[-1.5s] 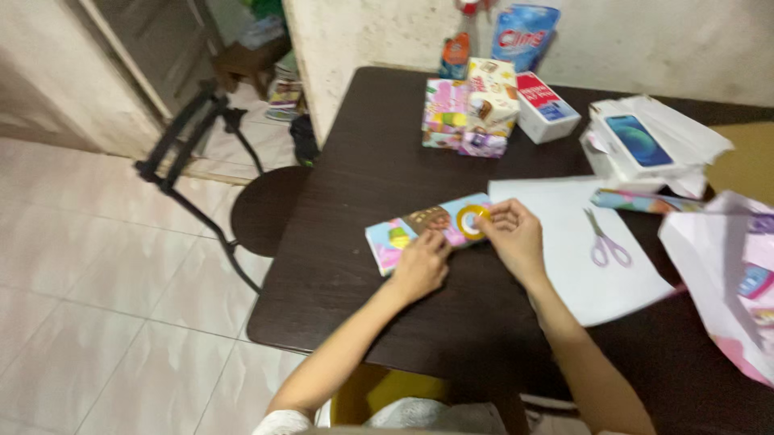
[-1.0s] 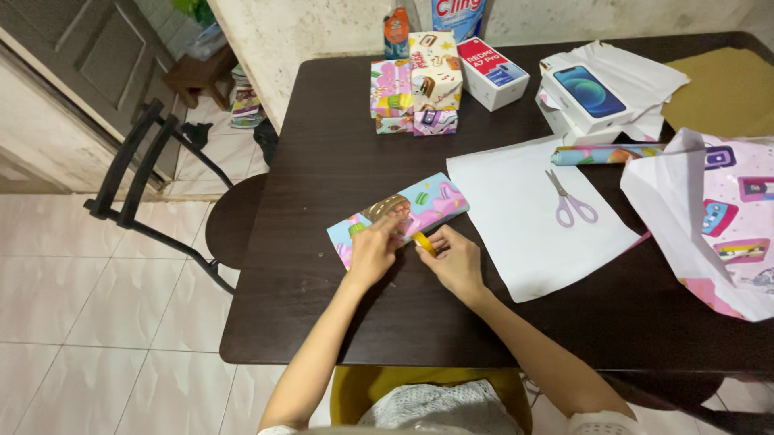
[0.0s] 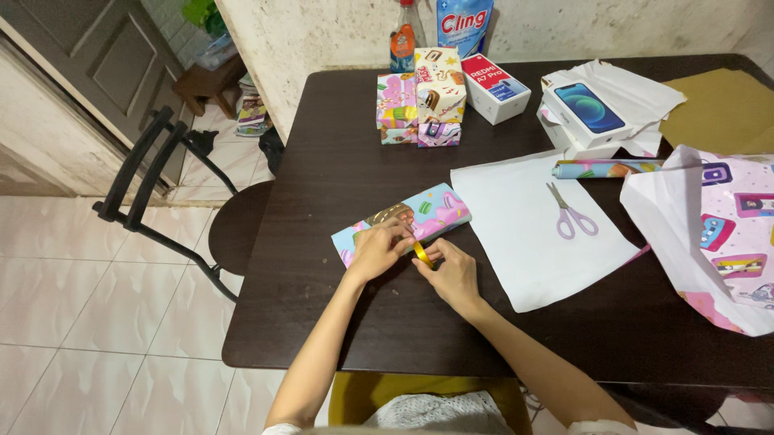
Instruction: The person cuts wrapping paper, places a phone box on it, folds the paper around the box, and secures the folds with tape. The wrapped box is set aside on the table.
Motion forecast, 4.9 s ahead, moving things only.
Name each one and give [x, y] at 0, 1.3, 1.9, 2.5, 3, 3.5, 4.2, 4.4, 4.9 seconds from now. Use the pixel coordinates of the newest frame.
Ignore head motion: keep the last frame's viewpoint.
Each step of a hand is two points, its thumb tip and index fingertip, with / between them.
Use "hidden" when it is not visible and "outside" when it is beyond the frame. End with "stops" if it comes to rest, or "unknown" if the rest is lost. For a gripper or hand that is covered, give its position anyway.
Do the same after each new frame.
yellow tape roll: [422, 254] [422, 255] [431, 254] [426, 263] [423, 253] [420, 254] [391, 265] [393, 263] [395, 260]
left hand: [413, 241]/[409, 238] [413, 236]/[408, 223] [410, 235]/[412, 231] [413, 245]/[413, 234] [394, 238]/[393, 221] [434, 268]/[400, 238] [398, 281]/[379, 244] [399, 278]/[382, 241] [402, 274]/[389, 245]
right hand: [416, 260]/[429, 257] [410, 263]/[424, 245] [419, 249]/[419, 247] [417, 246]/[429, 241] [424, 248]/[420, 254] [429, 251]/[422, 259] [403, 252]/[394, 240] [443, 224]/[445, 199] [567, 230]/[581, 223]

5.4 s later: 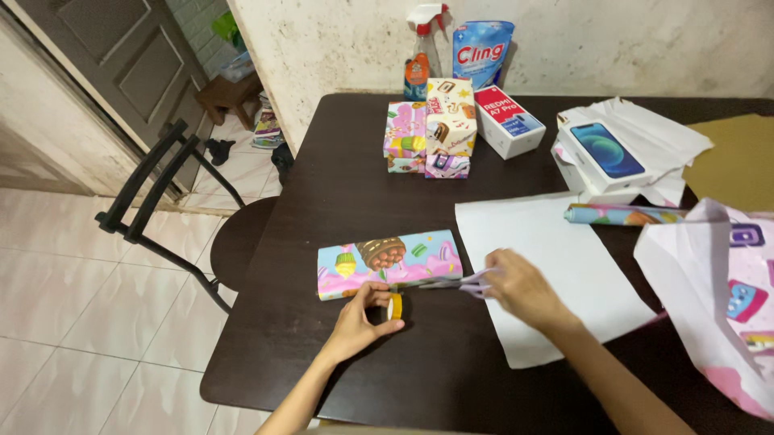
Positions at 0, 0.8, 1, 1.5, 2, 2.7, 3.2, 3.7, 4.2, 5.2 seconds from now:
box wrapped in blue and pink dessert-print paper: [389, 263] [389, 263] [389, 263] [389, 263] [386, 264] [390, 259] [395, 245] [420, 293] [412, 254] [409, 264]
yellow tape roll: [394, 308] [393, 309] [392, 309] [305, 326] [288, 322] [294, 316] stops
lilac-handled scissors: [463, 284] [424, 279] [422, 279] [534, 295] [553, 290] stops
left hand: [402, 325]/[387, 290] [400, 326]/[390, 294] [399, 325]/[392, 294] [315, 341]/[304, 304] [300, 336]/[286, 299] [304, 334]/[254, 274] [293, 307]/[238, 270] [403, 297]/[414, 273] [390, 277]/[404, 260] [386, 312]/[403, 268]
right hand: [482, 292]/[487, 280] [446, 280]/[447, 278] [445, 277]/[446, 277] [547, 308]/[555, 297] [397, 284]/[390, 247] [387, 297]/[370, 236] [396, 281]/[387, 214] [455, 319]/[418, 262] [444, 290]/[430, 254] [443, 309]/[439, 269]

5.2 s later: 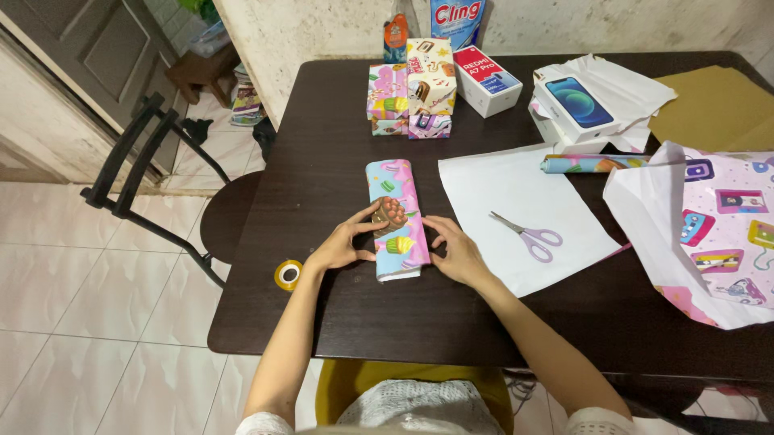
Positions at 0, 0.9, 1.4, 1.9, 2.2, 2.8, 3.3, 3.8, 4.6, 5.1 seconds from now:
left hand: [376, 263]/[390, 222] [395, 273]/[415, 232] [397, 263]/[413, 230] [401, 266]/[402, 223] [400, 267]/[402, 221] [400, 266]/[400, 221] [399, 268]/[401, 221] [395, 269]/[401, 220] [395, 270]/[404, 226] [412, 260]/[409, 232]
right hand: [429, 256]/[423, 220] [427, 252]/[417, 237] [421, 246]/[419, 240] [424, 250]/[418, 230] [425, 254]/[409, 228] [424, 255]/[407, 223] [417, 261]/[419, 208] [394, 286]/[430, 211] [414, 251]/[417, 248] [417, 251]/[416, 243]

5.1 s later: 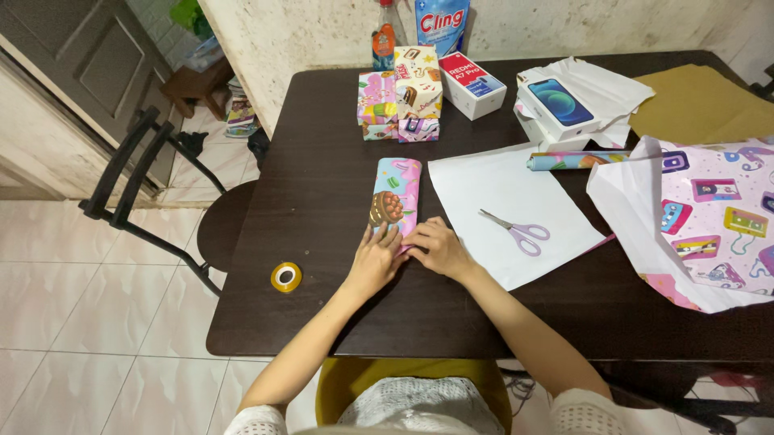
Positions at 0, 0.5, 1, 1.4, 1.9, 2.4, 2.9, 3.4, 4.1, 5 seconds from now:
left hand: [404, 260]/[401, 232] [399, 253]/[399, 232] [389, 254]/[394, 228] [350, 267]/[350, 246] [368, 251]/[371, 231] [385, 246]/[393, 215] [388, 241]/[396, 216] [394, 243]/[394, 217] [393, 247]/[401, 214] [383, 248]/[394, 207]
right hand: [409, 251]/[407, 243] [412, 248]/[414, 245] [410, 250]/[413, 246] [407, 252]/[409, 247] [424, 235]/[422, 231] [427, 235]/[422, 227] [428, 239]/[423, 229] [426, 242]/[422, 229] [424, 244]/[419, 227] [405, 275]/[404, 254]

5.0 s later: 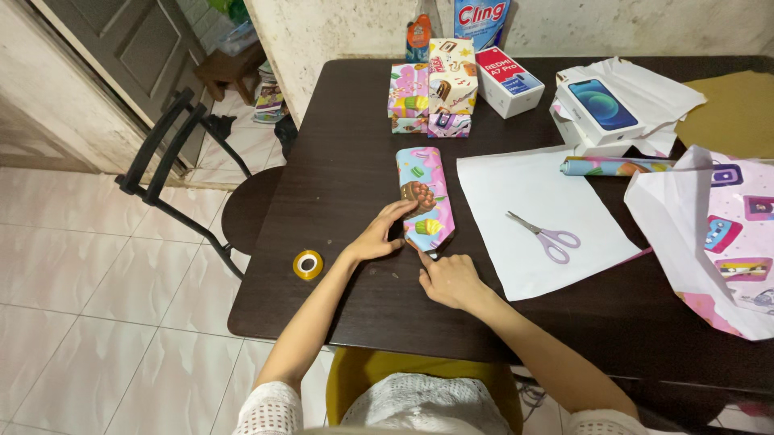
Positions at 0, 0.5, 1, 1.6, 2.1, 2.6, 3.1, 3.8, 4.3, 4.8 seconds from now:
left hand: [403, 245]/[417, 203] [407, 245]/[419, 206] [408, 244]/[420, 206] [411, 242]/[423, 212] [404, 238]/[418, 211] [392, 235]/[417, 212] [411, 239]/[418, 212] [417, 235]/[421, 211] [417, 232]/[418, 218] [416, 231]/[419, 220]
right hand: [423, 273]/[423, 252] [414, 264]/[427, 258] [423, 259]/[430, 262] [433, 244]/[424, 225] [435, 234]/[425, 220] [415, 234]/[423, 225] [419, 236]/[423, 224] [420, 239]/[422, 223] [430, 231]/[423, 220] [425, 237]/[429, 226]

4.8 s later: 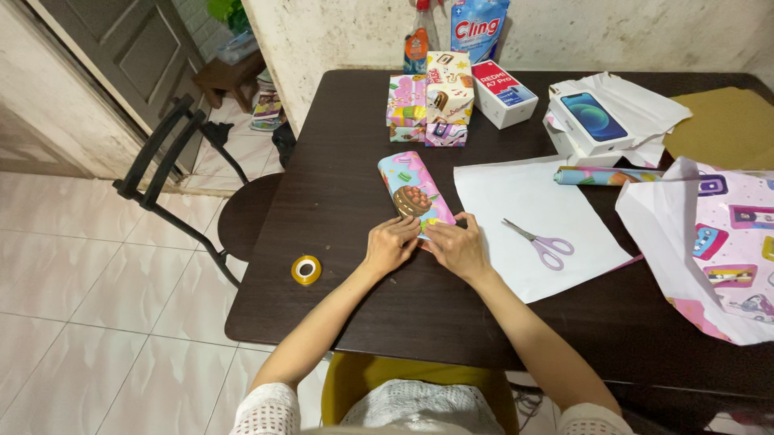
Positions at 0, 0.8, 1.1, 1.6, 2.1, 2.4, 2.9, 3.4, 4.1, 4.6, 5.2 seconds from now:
left hand: [416, 237]/[418, 227] [415, 239]/[420, 227] [401, 236]/[410, 223] [399, 235]/[412, 223] [408, 232]/[410, 233] [408, 234]/[407, 235] [410, 236]/[412, 233] [409, 234]/[411, 230] [404, 235]/[414, 226] [401, 235]/[416, 219] [404, 226]/[409, 217]
right hand: [425, 243]/[428, 232] [434, 242]/[435, 236] [472, 226]/[471, 215] [442, 232]/[442, 228] [441, 234]/[443, 233] [443, 236]/[443, 236] [441, 237]/[442, 236] [442, 236]/[440, 231] [443, 236]/[440, 232] [452, 244]/[441, 222] [441, 241]/[439, 237]

